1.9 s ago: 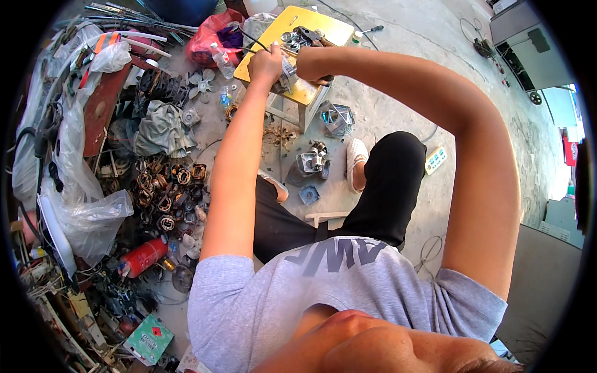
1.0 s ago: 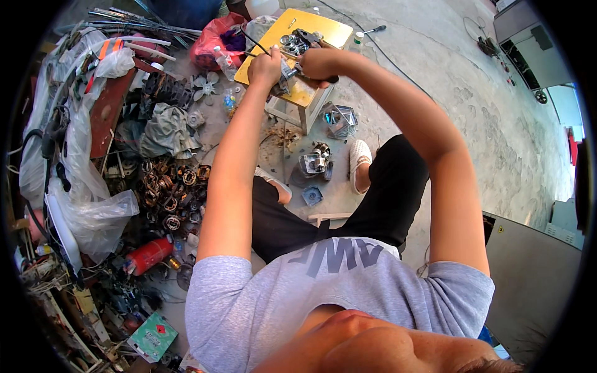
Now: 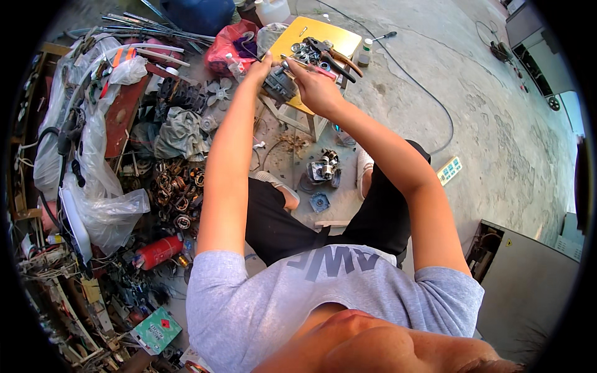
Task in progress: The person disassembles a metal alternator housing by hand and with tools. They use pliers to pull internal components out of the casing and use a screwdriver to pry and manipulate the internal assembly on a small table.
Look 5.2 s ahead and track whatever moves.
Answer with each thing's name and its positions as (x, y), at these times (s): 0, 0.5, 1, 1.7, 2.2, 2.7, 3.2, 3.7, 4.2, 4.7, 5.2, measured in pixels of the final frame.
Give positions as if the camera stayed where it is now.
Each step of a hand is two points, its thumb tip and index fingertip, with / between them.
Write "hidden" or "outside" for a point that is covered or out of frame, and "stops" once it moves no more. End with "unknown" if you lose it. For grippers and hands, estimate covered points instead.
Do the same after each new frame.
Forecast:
ratchet wrench with black handle: (300, 76) (296, 70) (319, 83) (319, 77) (310, 90) (307, 91) (312, 83) (307, 92) (309, 89) (316, 90) (319, 92)
left hand: (267, 50)/(275, 65) (293, 89)/(267, 57) (292, 97)/(272, 64) (296, 94)/(275, 66) (292, 94)/(268, 70) (291, 94)/(267, 68) (293, 96)/(268, 67) (288, 96)/(266, 65) (290, 98)/(266, 66) (285, 85)/(270, 68) (261, 63)/(253, 64)
right hand: (297, 81)/(290, 61) (291, 71)/(285, 50) (316, 79)/(308, 65) (310, 81)/(314, 89) (308, 94)/(310, 93) (305, 94)/(304, 84) (309, 87)/(316, 94) (305, 96)/(304, 82) (308, 94)/(310, 92) (313, 89)/(313, 83) (315, 93)/(315, 84)

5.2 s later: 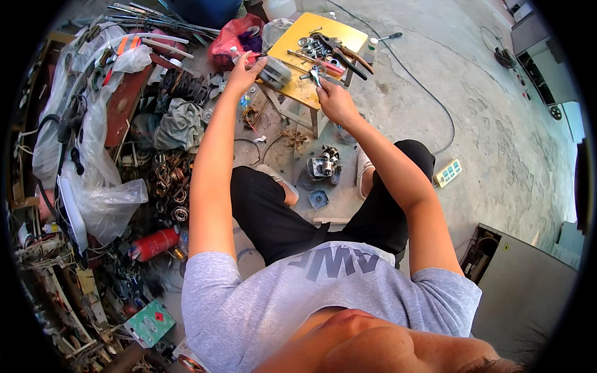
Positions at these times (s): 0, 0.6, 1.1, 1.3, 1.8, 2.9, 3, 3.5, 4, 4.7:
gray metal alternator housing with black cable: (274, 73) (281, 74) (283, 73) (285, 73) (282, 75) (282, 77) (281, 76) (278, 78) (284, 74) (286, 75)
ratchet wrench with black handle: (321, 88) (315, 83) (317, 79) (310, 68) (306, 80) (299, 71) (302, 70) (306, 74) (319, 77) (309, 62)
left hand: (264, 57)/(256, 58) (294, 89)/(266, 57) (293, 90)/(266, 61) (294, 90)/(265, 59) (290, 89)/(265, 64) (291, 91)/(264, 61) (291, 90)/(264, 61) (286, 93)/(263, 67) (293, 91)/(266, 61) (293, 90)/(268, 61)
right hand: (317, 88)/(318, 79) (313, 81)/(308, 68) (309, 77)/(308, 80) (299, 70)/(304, 74) (305, 89)/(305, 79) (292, 73)/(293, 75) (293, 73)/(296, 74) (303, 89)/(308, 86) (313, 77)/(318, 87) (306, 67)/(311, 72)

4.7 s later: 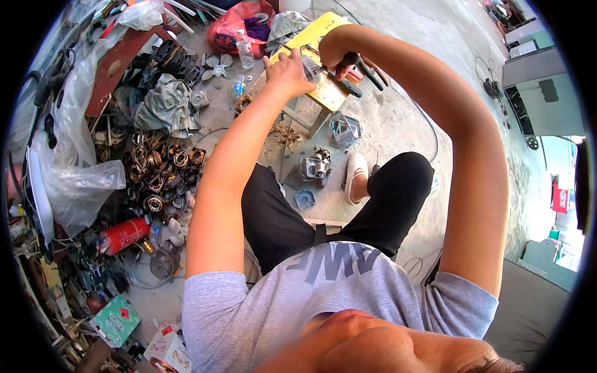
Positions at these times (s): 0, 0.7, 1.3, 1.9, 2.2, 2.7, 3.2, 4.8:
ratchet wrench with black handle: (340, 63) (330, 58) (336, 72) (329, 75) (325, 77) (339, 80) (339, 74) (341, 92)
left hand: (312, 87)/(291, 52) (314, 87)/(293, 53) (314, 87)/(294, 52) (311, 83)/(289, 47) (309, 85)/(289, 49) (309, 84)/(288, 49) (310, 85)/(288, 48) (315, 63)/(308, 71)
right hand: (335, 68)/(340, 74) (331, 68)/(329, 68) (333, 72)/(338, 80) (332, 80)/(328, 75) (328, 81)/(327, 65) (324, 71)/(321, 68) (326, 66)/(331, 76) (338, 91)/(338, 75)

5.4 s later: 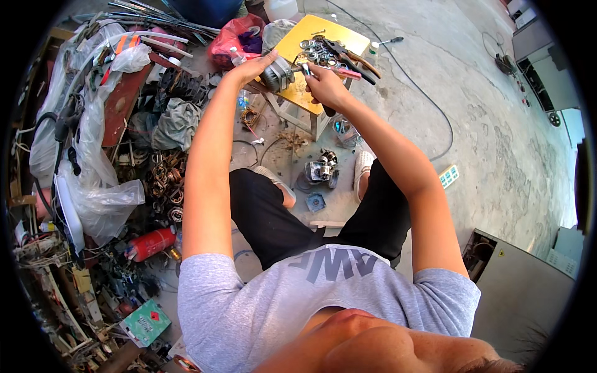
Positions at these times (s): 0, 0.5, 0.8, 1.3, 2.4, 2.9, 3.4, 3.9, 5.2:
gray metal alternator housing with black cable: (277, 75) (281, 74) (277, 74) (278, 70) (269, 74) (251, 80) (219, 80) (244, 80) (274, 78)
ratchet wrench with black handle: (316, 90) (318, 79) (312, 71) (299, 67) (305, 60) (308, 73) (308, 78) (302, 87) (302, 87)
red-handled screwdriver: (334, 70) (334, 70) (334, 70) (334, 70) (334, 70) (334, 70) (334, 70) (334, 70) (314, 65)
left hand: (278, 49)/(276, 64) (280, 53)/(273, 55) (285, 68)/(274, 61) (284, 88)/(263, 58) (279, 87)/(251, 66) (258, 89)/(237, 72) (198, 80)/(222, 74) (219, 85)/(250, 78) (284, 94)/(248, 64)
right hand: (306, 77)/(304, 67) (306, 74)/(308, 81) (302, 71)/(301, 76) (292, 71)/(293, 74) (305, 66)/(307, 45) (307, 76)/(310, 58) (311, 81)/(307, 66) (355, 70)/(353, 65) (295, 64)/(304, 71)

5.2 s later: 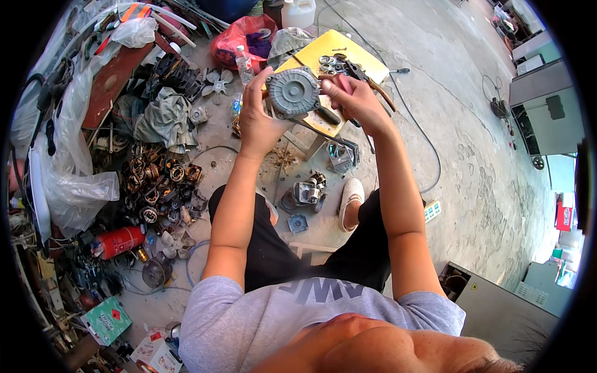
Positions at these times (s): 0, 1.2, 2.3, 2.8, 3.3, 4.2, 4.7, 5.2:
gray metal alternator housing with black cable: (293, 92) (274, 105) (292, 92) (293, 97) (293, 101) stops
red-handled screwdriver: (341, 88) (359, 100) (346, 90) (341, 96) (343, 107) stops
left hand: (298, 111)/(269, 69) (276, 99)/(275, 87) (304, 99)/(286, 71) (307, 108)/(291, 74) (303, 117)/(291, 80) (290, 113)/(286, 86) stops
right hand: (323, 83)/(326, 91) (379, 59)/(355, 68) (379, 83)/(365, 83) (375, 88)/(366, 90) (379, 101)/(370, 104) (379, 105)/(374, 100) (384, 106)/(378, 102) (382, 109)/(377, 104)

